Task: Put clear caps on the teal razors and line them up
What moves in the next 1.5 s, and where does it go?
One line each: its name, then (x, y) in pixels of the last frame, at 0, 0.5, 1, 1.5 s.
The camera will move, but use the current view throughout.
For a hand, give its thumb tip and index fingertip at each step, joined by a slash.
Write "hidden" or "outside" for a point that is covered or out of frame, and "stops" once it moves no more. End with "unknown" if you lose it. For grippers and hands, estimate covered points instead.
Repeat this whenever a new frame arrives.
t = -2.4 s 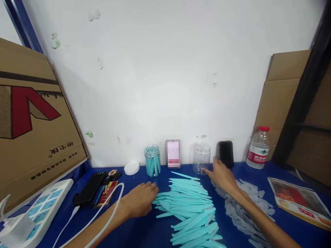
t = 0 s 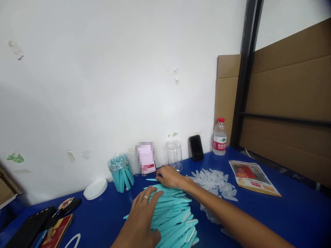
pile of teal razors: (172, 215) (164, 215) (166, 212) (164, 202)
left hand: (150, 235)/(163, 194) (181, 237)/(189, 214) (179, 237)/(173, 194) (172, 224)/(163, 182)
right hand: (157, 178)/(158, 178) (156, 180)/(157, 182) (154, 178)/(156, 183) (159, 169)/(166, 178)

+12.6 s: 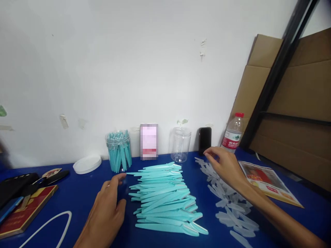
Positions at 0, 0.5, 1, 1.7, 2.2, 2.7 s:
left hand: (122, 196)/(125, 175) (124, 191)/(123, 168) (124, 189)/(123, 167) (141, 201)/(147, 179) unknown
right hand: (208, 154)/(205, 156) (207, 155)/(204, 158) (188, 166)/(185, 162) (193, 161)/(190, 153) (210, 155)/(207, 156) (205, 166)/(203, 167)

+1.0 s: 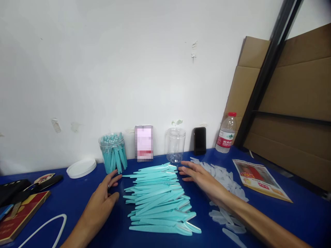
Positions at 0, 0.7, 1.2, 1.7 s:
left hand: (117, 193)/(117, 170) (134, 204)/(140, 182) unknown
right hand: (182, 167)/(179, 162) (186, 161)/(183, 154) (204, 155)/(201, 156) (199, 166)/(198, 167)

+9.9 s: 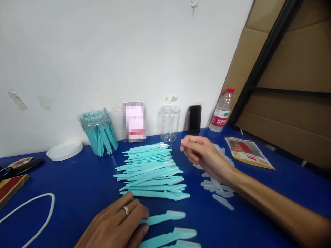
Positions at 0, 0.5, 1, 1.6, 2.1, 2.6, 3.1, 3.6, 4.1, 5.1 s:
teal razor: hidden hidden hidden hidden (149, 190) (149, 189) (148, 191) (146, 198) (146, 199) (156, 215)
clear razor cap: hidden hidden hidden hidden (189, 140) (171, 179) (170, 180) (165, 189) (165, 190) (174, 209)
right hand: (182, 141)/(184, 152) (182, 141)/(183, 154) (184, 137)/(186, 150) (197, 152)/(199, 152) (191, 143)/(193, 148) (169, 184)/(170, 176) (168, 183)/(172, 177) (169, 184)/(169, 183) (170, 182)/(176, 184) (176, 170)/(183, 168)

